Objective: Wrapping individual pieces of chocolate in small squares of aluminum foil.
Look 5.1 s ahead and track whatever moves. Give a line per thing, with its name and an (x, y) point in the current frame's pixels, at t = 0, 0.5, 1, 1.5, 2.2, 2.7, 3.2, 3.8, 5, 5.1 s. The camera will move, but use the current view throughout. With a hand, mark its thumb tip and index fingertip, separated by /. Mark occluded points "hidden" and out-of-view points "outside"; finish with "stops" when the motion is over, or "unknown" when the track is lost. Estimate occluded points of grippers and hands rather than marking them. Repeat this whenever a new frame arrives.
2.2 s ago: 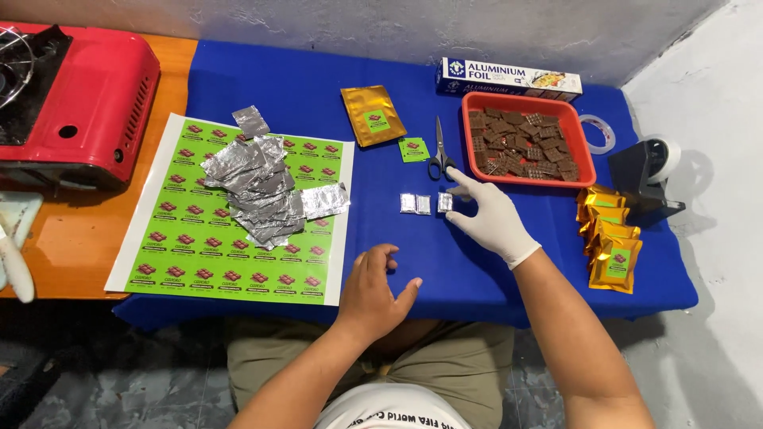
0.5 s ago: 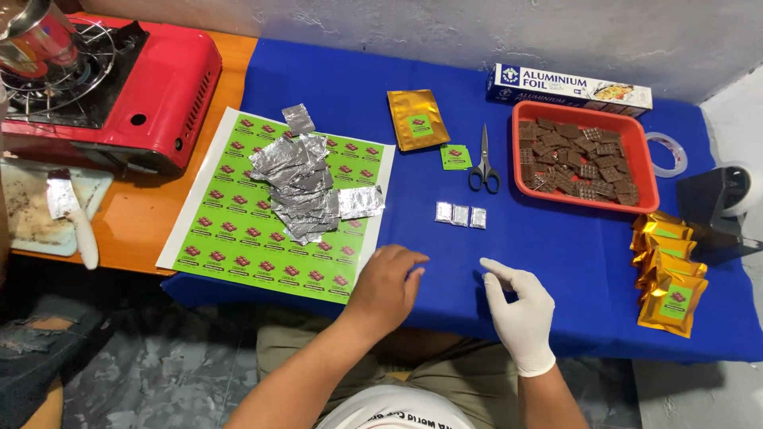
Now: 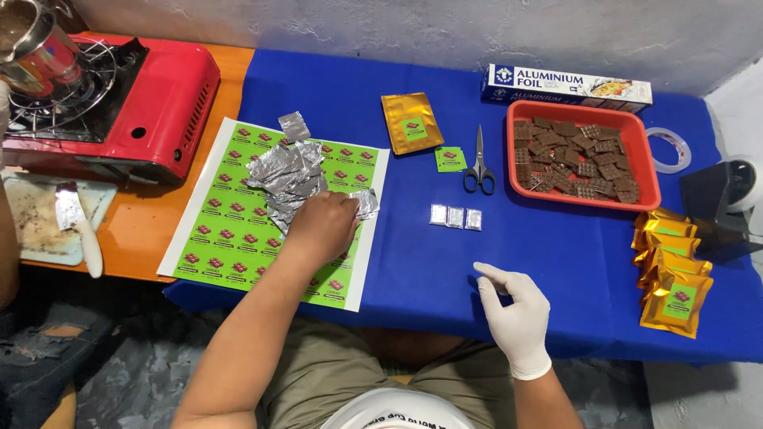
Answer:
bright shiny foil square: (361, 204) (335, 184) (330, 198) (338, 196) stops
foil wrapper square: hidden hidden hidden (426, 265) (465, 299) (462, 275) stops
left hand: (353, 218)/(350, 208) (327, 192)/(324, 190) (328, 205)/(326, 203) (424, 272)/(415, 252) (455, 298)/(453, 305) (449, 277)/(441, 246) (452, 285)/(450, 269) (454, 291)/(452, 264) (454, 291)/(449, 256) (454, 293)/(449, 256)
right hand: (481, 285)/(481, 268) (483, 286)/(482, 269) (484, 283)/(479, 270) (467, 286)/(469, 254) (470, 298)/(471, 295) (478, 284)/(482, 251) (472, 277)/(485, 248) (612, 172)/(605, 162) (479, 275)/(468, 265) (471, 275)/(461, 266)

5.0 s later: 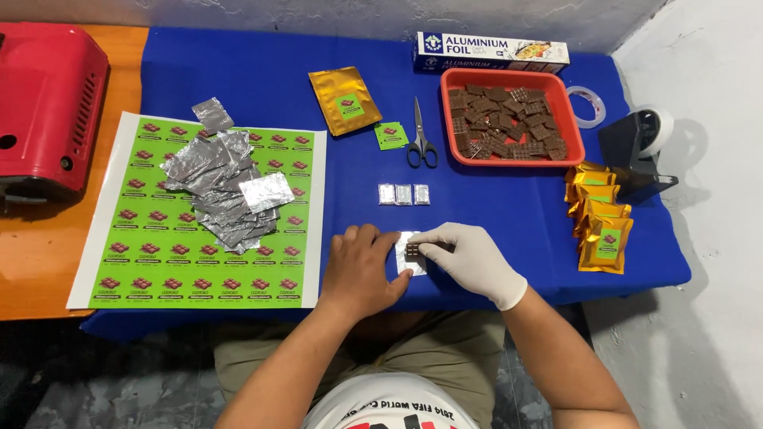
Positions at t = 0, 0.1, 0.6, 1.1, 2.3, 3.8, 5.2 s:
left hand: (404, 272)/(395, 237) (405, 273)/(395, 237) (404, 274)/(395, 238) (405, 272)/(393, 231) (387, 234)/(384, 239) (398, 263)/(407, 229) (397, 264)/(389, 269)
right hand: (426, 252)/(414, 243) (419, 253)/(408, 246) (424, 244)/(420, 227) (417, 250)/(424, 237) (412, 251)/(420, 237) (418, 258)/(430, 246) (414, 247)/(427, 236)

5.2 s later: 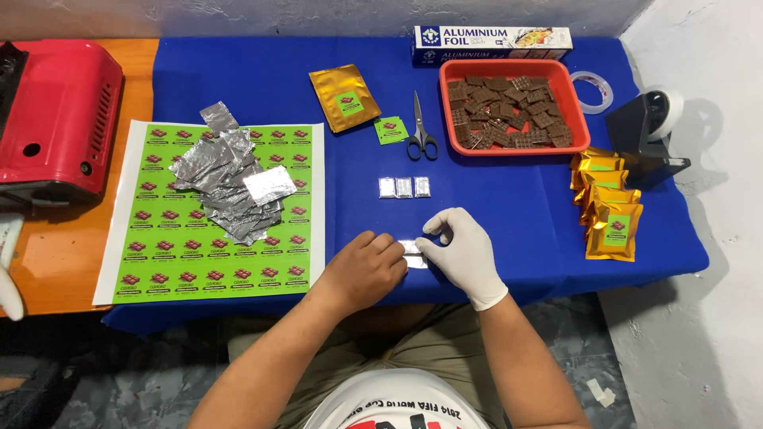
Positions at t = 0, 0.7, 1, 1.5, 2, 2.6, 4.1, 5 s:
foil wrapper square: (412, 254) (411, 253) (412, 249) (416, 250) (416, 252) (417, 250) (420, 282) (412, 296)
left hand: (399, 260)/(392, 265) (415, 267)/(405, 231) (414, 257)/(408, 240) (409, 248)/(408, 243) (408, 247)/(407, 246) (408, 245)/(408, 244) (421, 297)/(414, 305) (415, 310)/(410, 314)
right hand: (417, 243)/(429, 232) (419, 243)/(428, 232) (415, 244)/(428, 232) (427, 232)/(427, 229) (421, 248)/(423, 228) (421, 243)/(422, 225) (422, 284)/(417, 223) (413, 296)/(408, 247)

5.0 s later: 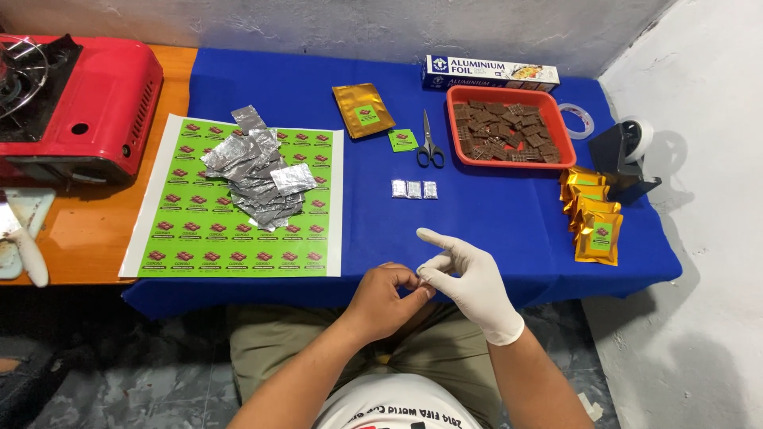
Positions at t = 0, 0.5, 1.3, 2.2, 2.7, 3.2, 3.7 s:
right hand: (424, 279)/(420, 235) (424, 272)/(423, 230) (423, 274)/(425, 237) (441, 262)/(440, 228) (431, 278)/(428, 262) (429, 285)/(431, 248) (431, 288)/(430, 251)

